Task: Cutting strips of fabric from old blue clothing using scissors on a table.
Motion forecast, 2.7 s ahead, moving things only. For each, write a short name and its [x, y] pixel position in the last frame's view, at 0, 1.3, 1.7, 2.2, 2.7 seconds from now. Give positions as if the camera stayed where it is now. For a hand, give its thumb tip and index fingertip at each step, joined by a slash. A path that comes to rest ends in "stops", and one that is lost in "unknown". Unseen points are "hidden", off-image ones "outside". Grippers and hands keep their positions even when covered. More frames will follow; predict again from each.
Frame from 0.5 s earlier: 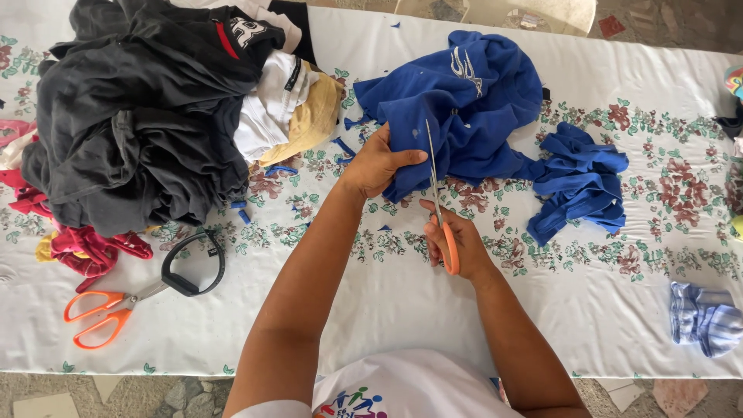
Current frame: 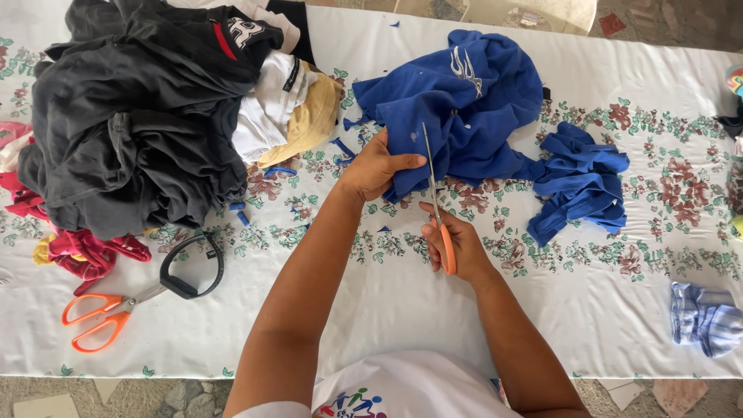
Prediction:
left hand: [423, 161]/[422, 125] [424, 174]/[426, 140] [418, 147]/[414, 124] [423, 169]/[419, 132] [416, 154]/[416, 126]

